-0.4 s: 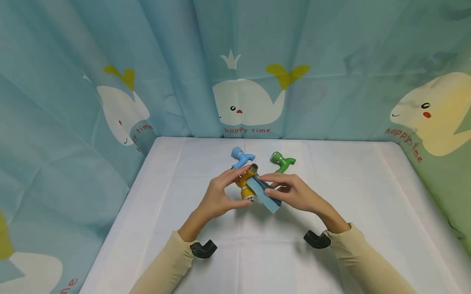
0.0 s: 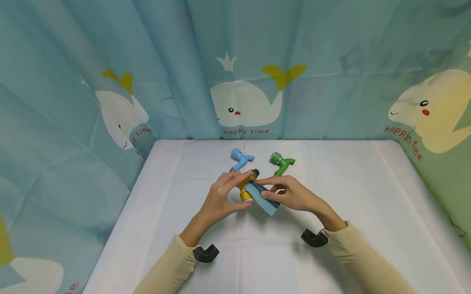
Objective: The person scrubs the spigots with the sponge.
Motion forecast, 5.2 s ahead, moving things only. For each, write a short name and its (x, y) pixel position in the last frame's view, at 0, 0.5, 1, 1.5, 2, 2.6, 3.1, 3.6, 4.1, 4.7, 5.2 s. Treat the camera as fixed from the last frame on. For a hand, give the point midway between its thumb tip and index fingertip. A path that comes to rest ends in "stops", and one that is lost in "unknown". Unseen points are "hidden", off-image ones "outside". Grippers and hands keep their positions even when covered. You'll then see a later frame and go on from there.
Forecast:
yellow spigot: (246, 185) (247, 186) (243, 177) (235, 187) (232, 193) (244, 195) (250, 187) (246, 183) (248, 189) (247, 188) (249, 194)
blue sponge: (263, 198) (269, 194) (260, 193) (275, 188) (281, 188) (286, 190) (267, 189) (264, 192) (264, 199) (263, 196) (267, 201)
left hand: (251, 190) (248, 188) (242, 179) (234, 176) (226, 176) (235, 183) (249, 186) (245, 182) (248, 191) (245, 188) (245, 196)
right hand: (260, 191) (263, 190) (262, 187) (276, 182) (282, 182) (287, 184) (270, 185) (259, 193) (259, 197) (261, 188) (262, 190)

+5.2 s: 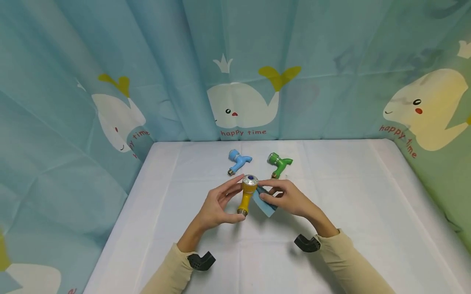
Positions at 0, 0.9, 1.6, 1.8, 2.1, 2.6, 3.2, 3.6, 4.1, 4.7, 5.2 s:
yellow spigot: (247, 194) (245, 199) (246, 186) (246, 186) (247, 195) (267, 181) (323, 164) (325, 163) (320, 161) stops
green spigot: (280, 164) (280, 164) (280, 164) (280, 164) (280, 164) (280, 164) (280, 164) (280, 164) (283, 163) (279, 157) (263, 158)
blue sponge: (265, 201) (266, 175) (262, 177) (262, 178) (267, 180) (319, 178) (369, 185) (368, 187) (362, 196) (347, 191) (336, 192)
left hand: (244, 196) (247, 203) (241, 187) (243, 188) (250, 197) (273, 184) (326, 169) (325, 162) (280, 169) (277, 162) (256, 159)
right hand: (260, 190) (257, 180) (260, 175) (260, 177) (263, 178) (319, 172) (381, 176) (380, 182) (373, 191) (356, 185) (344, 185)

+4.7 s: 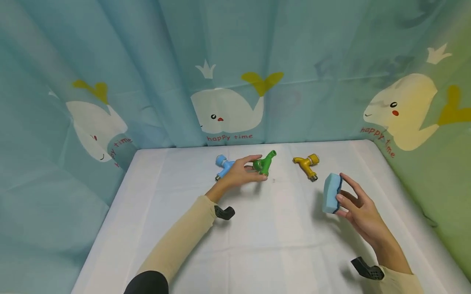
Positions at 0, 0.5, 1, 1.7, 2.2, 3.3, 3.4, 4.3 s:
green spigot: (264, 164) (246, 168) (250, 182) (241, 183) (243, 190) (238, 185) (238, 184) (233, 170)
blue sponge: (332, 193) (322, 194) (287, 190) (268, 185) (262, 187) (257, 183) (258, 181) (250, 189)
left hand: (264, 166) (242, 165) (253, 178) (251, 187) (251, 192) (242, 194) (241, 193) (238, 189)
right hand: (340, 187) (328, 187) (288, 188) (263, 185) (261, 187) (251, 178) (251, 178) (246, 192)

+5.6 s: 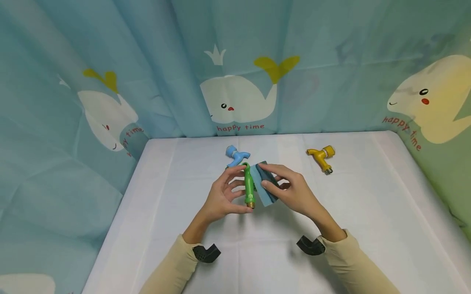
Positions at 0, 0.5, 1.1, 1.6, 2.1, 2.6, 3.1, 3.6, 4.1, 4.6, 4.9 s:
green spigot: (249, 185) (249, 188) (244, 180) (247, 183) (247, 186) (241, 181) (235, 174) (234, 178) (242, 186) (250, 206) (252, 205)
blue sponge: (265, 183) (264, 183) (263, 193) (265, 180) (264, 182) (264, 179) (272, 180) (276, 184) (269, 181) stops
left hand: (248, 188) (252, 186) (250, 187) (246, 186) (246, 189) (238, 183) (227, 172) (228, 172) (239, 187) (251, 213) (253, 216)
right hand: (264, 176) (256, 180) (255, 192) (261, 175) (262, 173) (259, 175) (268, 176) (272, 179) (267, 176) (258, 181) (261, 182)

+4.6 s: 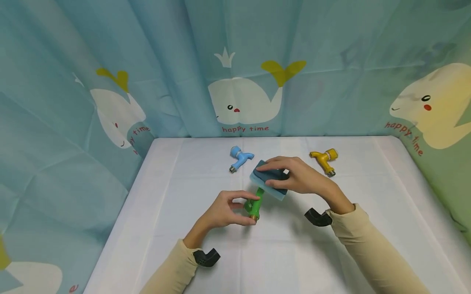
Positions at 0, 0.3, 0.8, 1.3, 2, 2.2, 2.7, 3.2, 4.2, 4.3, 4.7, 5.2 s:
green spigot: (255, 205) (256, 204) (254, 201) (255, 196) (253, 194) (249, 189) (240, 186) (243, 192) (248, 191) (248, 190) (245, 185) (244, 182)
blue sponge: (270, 179) (273, 179) (269, 177) (271, 177) (276, 183) (275, 184) (283, 190) (288, 193) (287, 194) (283, 194) (265, 192) (263, 188)
left hand: (255, 211) (257, 214) (255, 205) (253, 207) (249, 202) (245, 189) (237, 179) (241, 185) (242, 185) stops
right hand: (263, 180) (265, 182) (261, 186) (270, 169) (273, 175) (274, 177) (282, 183) (286, 184) (286, 187) (281, 187) (257, 189) (257, 185)

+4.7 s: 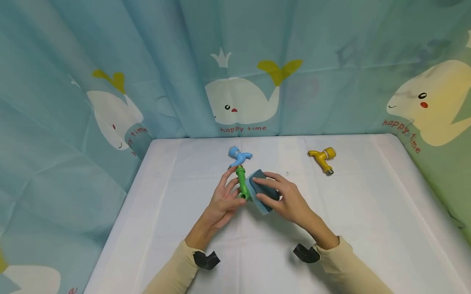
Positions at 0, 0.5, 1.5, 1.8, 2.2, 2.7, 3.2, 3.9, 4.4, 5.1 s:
green spigot: (244, 185) (242, 182) (243, 185) (243, 184) (243, 184) (248, 191) (250, 197) (253, 197) (254, 205) (247, 191)
blue sponge: (263, 192) (261, 187) (265, 192) (267, 191) (269, 190) (264, 178) (260, 176) (269, 173) (268, 184) (286, 188)
left hand: (240, 182) (240, 181) (240, 183) (238, 181) (238, 182) (244, 189) (246, 191) (252, 200) (252, 206) (242, 187)
right hand: (255, 189) (256, 184) (257, 189) (260, 187) (263, 185) (258, 177) (256, 179) (265, 171) (264, 176) (283, 179)

